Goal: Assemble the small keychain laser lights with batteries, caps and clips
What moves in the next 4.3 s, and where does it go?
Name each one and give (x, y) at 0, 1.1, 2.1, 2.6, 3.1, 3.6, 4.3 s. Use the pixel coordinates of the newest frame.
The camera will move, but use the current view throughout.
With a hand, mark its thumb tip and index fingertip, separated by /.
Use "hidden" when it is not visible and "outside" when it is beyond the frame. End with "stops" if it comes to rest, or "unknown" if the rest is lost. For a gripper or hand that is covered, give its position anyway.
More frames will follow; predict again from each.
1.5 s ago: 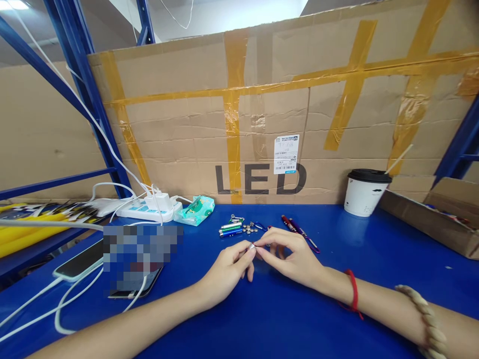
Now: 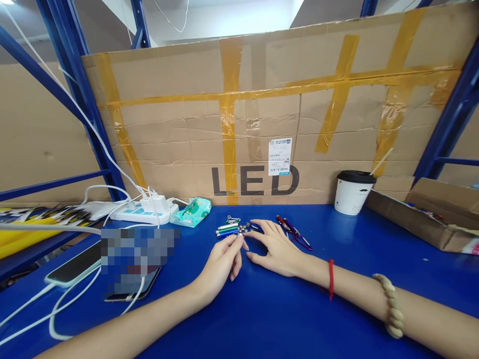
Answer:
red laser light body: (239, 238) (241, 243) (243, 248) (239, 241) (236, 240) (237, 242) (229, 243)
left hand: (246, 231)/(247, 248) (250, 238)/(251, 251) (253, 248)/(256, 252) (250, 241)/(249, 249) (247, 235)/(247, 248) (248, 236)/(248, 253) (248, 240)/(238, 249)
right hand: (248, 253)/(243, 235) (252, 237)/(251, 240) (253, 247)/(248, 248) (256, 235)/(252, 238) (259, 241)/(257, 236) (256, 241)/(252, 242) (254, 246)/(249, 246)

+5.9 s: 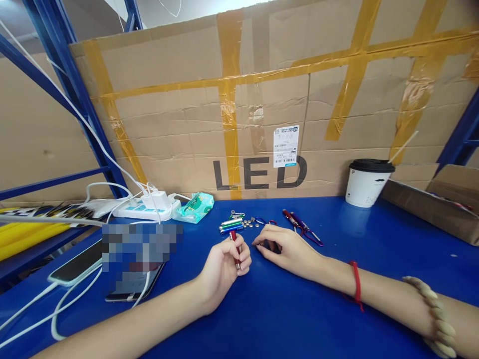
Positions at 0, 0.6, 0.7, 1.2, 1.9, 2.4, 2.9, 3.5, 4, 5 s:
red laser light body: (235, 249) (232, 243) (232, 243) (233, 243) (246, 254) (248, 257) (248, 251) (257, 263) (257, 266) (247, 261)
silver end cap with ring: hidden hidden hidden hidden hidden (260, 249) (255, 247) (266, 261) (264, 264) (256, 251)
left hand: (241, 258)/(235, 250) (235, 271)/(234, 247) (235, 273)/(234, 247) (236, 272)/(234, 248) (262, 264)/(251, 259) (255, 268)/(252, 268) (256, 258)/(258, 262) (260, 264)/(269, 274) (261, 269)/(271, 278) (260, 256)/(261, 263)
right hand: (261, 246)/(253, 247) (263, 245)/(252, 243) (263, 245)/(252, 243) (263, 247)/(252, 246) (267, 229)/(254, 220) (266, 250)/(252, 241) (255, 246)/(253, 241) (265, 267)/(267, 265) (262, 267)/(276, 285) (256, 250)/(254, 248)

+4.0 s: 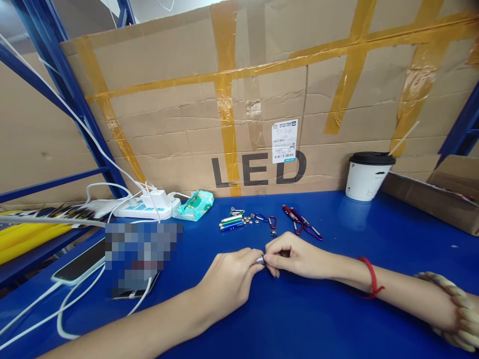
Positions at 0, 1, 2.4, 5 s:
red laser light body: (257, 261) (246, 257) (246, 250) (258, 248)
silver end cap with ring: (263, 259) (255, 247) (256, 241) (261, 230)
left hand: (261, 264)/(270, 273) (259, 252)/(261, 258) (259, 246)/(259, 256) (278, 323)/(260, 287)
right hand: (261, 262)/(275, 280) (255, 246)/(253, 244) (255, 234)/(250, 235) (259, 223)/(260, 232)

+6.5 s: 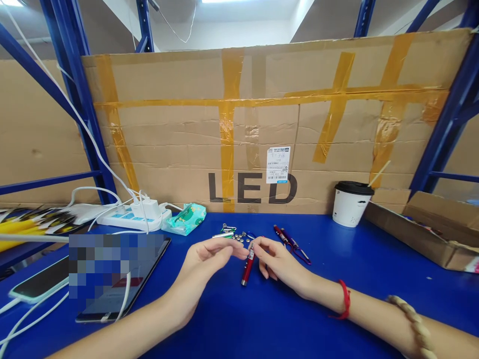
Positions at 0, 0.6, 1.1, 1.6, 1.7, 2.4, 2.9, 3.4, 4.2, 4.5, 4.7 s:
left hand: (239, 244)/(245, 249) (238, 245)/(244, 254) (239, 245)/(240, 252) (237, 248)/(247, 265) (237, 246)/(247, 266) (242, 251)/(248, 258) (247, 259)/(250, 269) (244, 254)/(247, 270) (244, 257)/(249, 256) (245, 257)/(250, 257) (248, 262)/(251, 257)

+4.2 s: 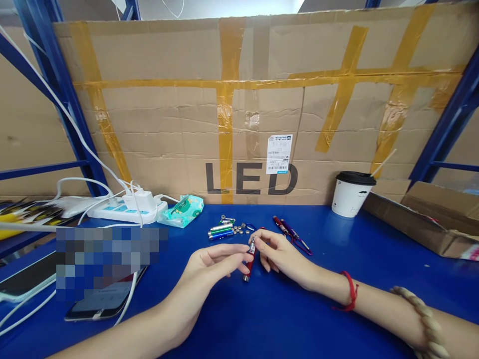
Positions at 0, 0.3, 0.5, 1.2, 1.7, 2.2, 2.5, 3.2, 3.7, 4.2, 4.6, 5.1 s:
red laser light body: (249, 262) (249, 262) (249, 262) (248, 260) (250, 259) (260, 251) (259, 253) (255, 256) stops
silver end cap with ring: (253, 244) (253, 244) (253, 244) (251, 246) (253, 243) (262, 234) (261, 236) (258, 238) stops
left hand: (247, 251)/(251, 250) (247, 252)/(252, 251) (251, 257)/(252, 251) (253, 262)/(255, 282) (257, 267)/(253, 276) (252, 257)/(254, 268) (252, 256)/(241, 265) (242, 245)/(238, 261) (248, 250)/(252, 269) (247, 256)/(255, 260) (251, 257)/(256, 273) (251, 264)/(257, 261)
right hand: (251, 235)/(249, 248) (251, 235)/(250, 248) (251, 235)/(248, 248) (249, 237)/(248, 249) (250, 233)/(250, 249) (259, 220)/(256, 240) (259, 223)/(256, 241) (254, 226)/(255, 244) stops

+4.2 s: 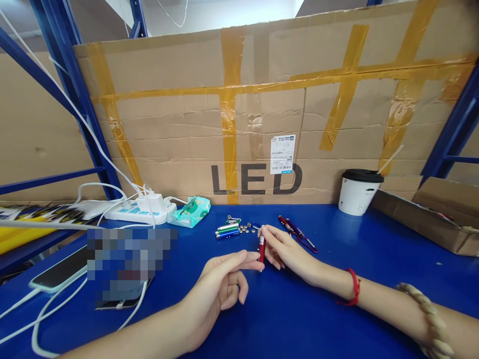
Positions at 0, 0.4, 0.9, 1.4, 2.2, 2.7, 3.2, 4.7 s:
left hand: (253, 252)/(260, 256) (256, 252)/(262, 268) (257, 259)/(262, 258) (250, 252)/(252, 246) (247, 248)/(254, 246) (250, 251)/(256, 248) (249, 244)/(246, 258) (251, 253)/(257, 259)

